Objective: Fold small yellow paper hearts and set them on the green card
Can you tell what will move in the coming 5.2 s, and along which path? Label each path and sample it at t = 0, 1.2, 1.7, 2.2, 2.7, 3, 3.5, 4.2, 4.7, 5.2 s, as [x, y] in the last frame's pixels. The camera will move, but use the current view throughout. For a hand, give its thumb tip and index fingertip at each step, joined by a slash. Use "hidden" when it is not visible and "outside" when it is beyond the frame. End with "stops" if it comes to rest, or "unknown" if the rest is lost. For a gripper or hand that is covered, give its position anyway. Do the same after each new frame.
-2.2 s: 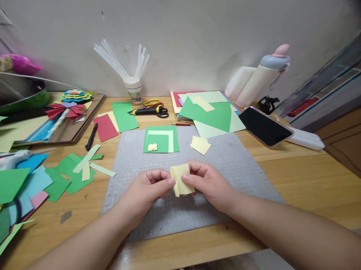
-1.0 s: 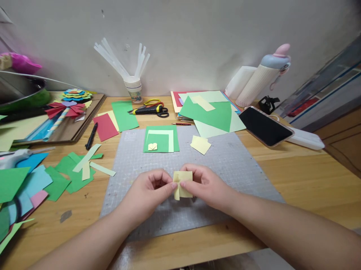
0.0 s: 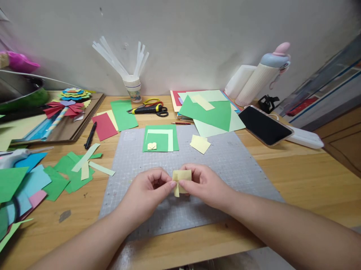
small yellow origami paper: [182, 181] [181, 186] [184, 179] [179, 181] [176, 185] [175, 185] [176, 182] [173, 183] stops
left hand: [179, 182]/[173, 190] [178, 181]/[167, 183] [182, 184]/[175, 187] [177, 177]/[173, 179] [174, 173]/[170, 183] [173, 172]/[169, 181] [175, 174]/[170, 176] [173, 172]/[168, 182] stops
right hand: [178, 185]/[184, 185] [179, 196]/[186, 191] [180, 180]/[184, 180] [179, 180]/[183, 180] [178, 185]/[183, 185] [175, 175]/[180, 185] [175, 173]/[178, 180] [179, 168]/[179, 183] [175, 174]/[178, 183] [175, 174]/[180, 182]

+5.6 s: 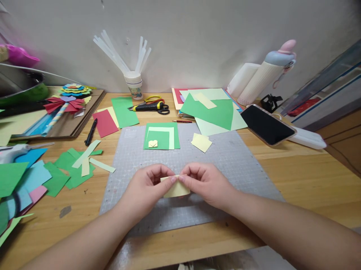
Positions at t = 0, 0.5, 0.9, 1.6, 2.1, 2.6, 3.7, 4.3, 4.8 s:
small yellow origami paper: [175, 187] [179, 181] [176, 183] [171, 174] [176, 193] [177, 171] [173, 168] [175, 174] [174, 173]
left hand: [178, 176]/[174, 182] [167, 167]/[163, 175] [174, 175]/[172, 180] [165, 168]/[162, 175] [171, 184]/[172, 190] [167, 170]/[167, 165] [169, 168]/[169, 167] [165, 188]/[176, 189] [162, 199]/[178, 182]
right hand: [177, 177]/[181, 185] [183, 170]/[189, 180] [181, 175]/[181, 178] [193, 167]/[190, 169] [180, 185]/[184, 190] [187, 166]/[189, 172] [182, 176]/[180, 180] [182, 179]/[182, 181] [180, 174]/[183, 176]

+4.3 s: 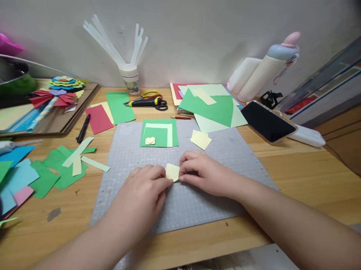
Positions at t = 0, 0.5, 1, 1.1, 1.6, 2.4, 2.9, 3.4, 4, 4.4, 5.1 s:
left hand: [163, 188]/[175, 189] [160, 200]/[176, 181] [159, 203]/[178, 182] [159, 202]/[178, 182] [161, 203]/[179, 184] [160, 207]/[179, 184] [161, 207]/[179, 183] [163, 207]/[180, 184] [164, 203]/[180, 185] stops

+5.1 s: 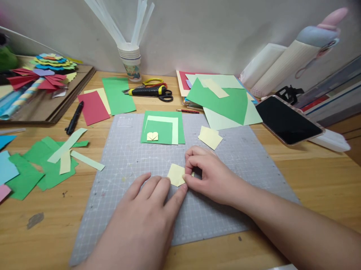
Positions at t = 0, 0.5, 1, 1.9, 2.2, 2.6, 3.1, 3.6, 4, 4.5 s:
small yellow origami paper: [177, 175] [177, 174] [177, 174] [179, 174] [178, 174] [180, 174] [180, 175] [178, 175] [176, 171] [185, 170]
left hand: [167, 210]/[186, 189] [171, 209]/[186, 189] [172, 209]/[183, 191] [173, 211]/[185, 188] [173, 207]/[183, 193] [175, 201]/[187, 189] [170, 192]/[172, 198] [177, 181]/[174, 168] [179, 180]/[171, 157] [186, 178]/[178, 188]
right hand: [187, 174]/[190, 178] [187, 174]/[190, 179] [185, 172]/[191, 173] [196, 170]/[191, 174] [187, 173]/[189, 172] [186, 173]/[190, 169] [187, 172]/[191, 170] [186, 182]/[187, 173] [185, 178]/[193, 179] [192, 181]/[200, 164]

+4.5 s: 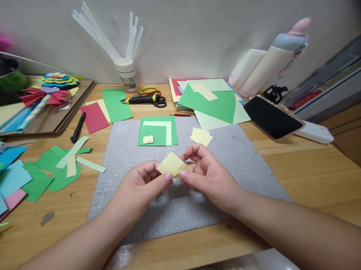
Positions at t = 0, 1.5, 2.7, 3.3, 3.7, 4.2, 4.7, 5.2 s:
small yellow origami paper: [174, 166] [177, 167] [177, 179] [171, 185] [177, 197] [176, 194] [171, 187] [173, 169]
left hand: [175, 173]/[169, 182] [173, 176]/[168, 188] [178, 188]/[178, 193] [179, 184]/[173, 197] [182, 195]/[180, 207] [181, 194]/[181, 204] [175, 185]/[171, 196] [168, 185]/[175, 173]
right hand: [179, 175]/[186, 160] [178, 175]/[185, 183] [177, 192]/[183, 194] [177, 181]/[185, 185] [176, 185]/[183, 196] [176, 177]/[183, 197] [174, 190]/[183, 198] [179, 170]/[184, 182]

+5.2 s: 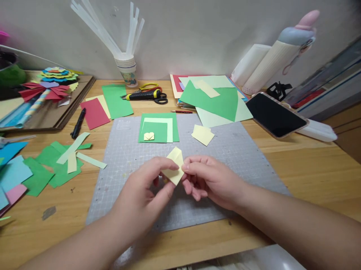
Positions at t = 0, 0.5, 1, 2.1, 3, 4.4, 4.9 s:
small yellow origami paper: [174, 166] [173, 168] [173, 168] [165, 169] [171, 180] [177, 181] [178, 185]
left hand: [169, 181]/[177, 170] [178, 184]/[183, 187] [177, 173]/[167, 182] [171, 169]/[158, 158] [176, 177]/[166, 162] [182, 179]/[175, 184] [183, 181]/[176, 190]
right hand: [180, 166]/[185, 179] [178, 170]/[186, 180] [176, 179]/[184, 189] [173, 180]/[177, 184] [176, 174]/[182, 179] [177, 172]/[185, 181] [176, 178]/[185, 184]

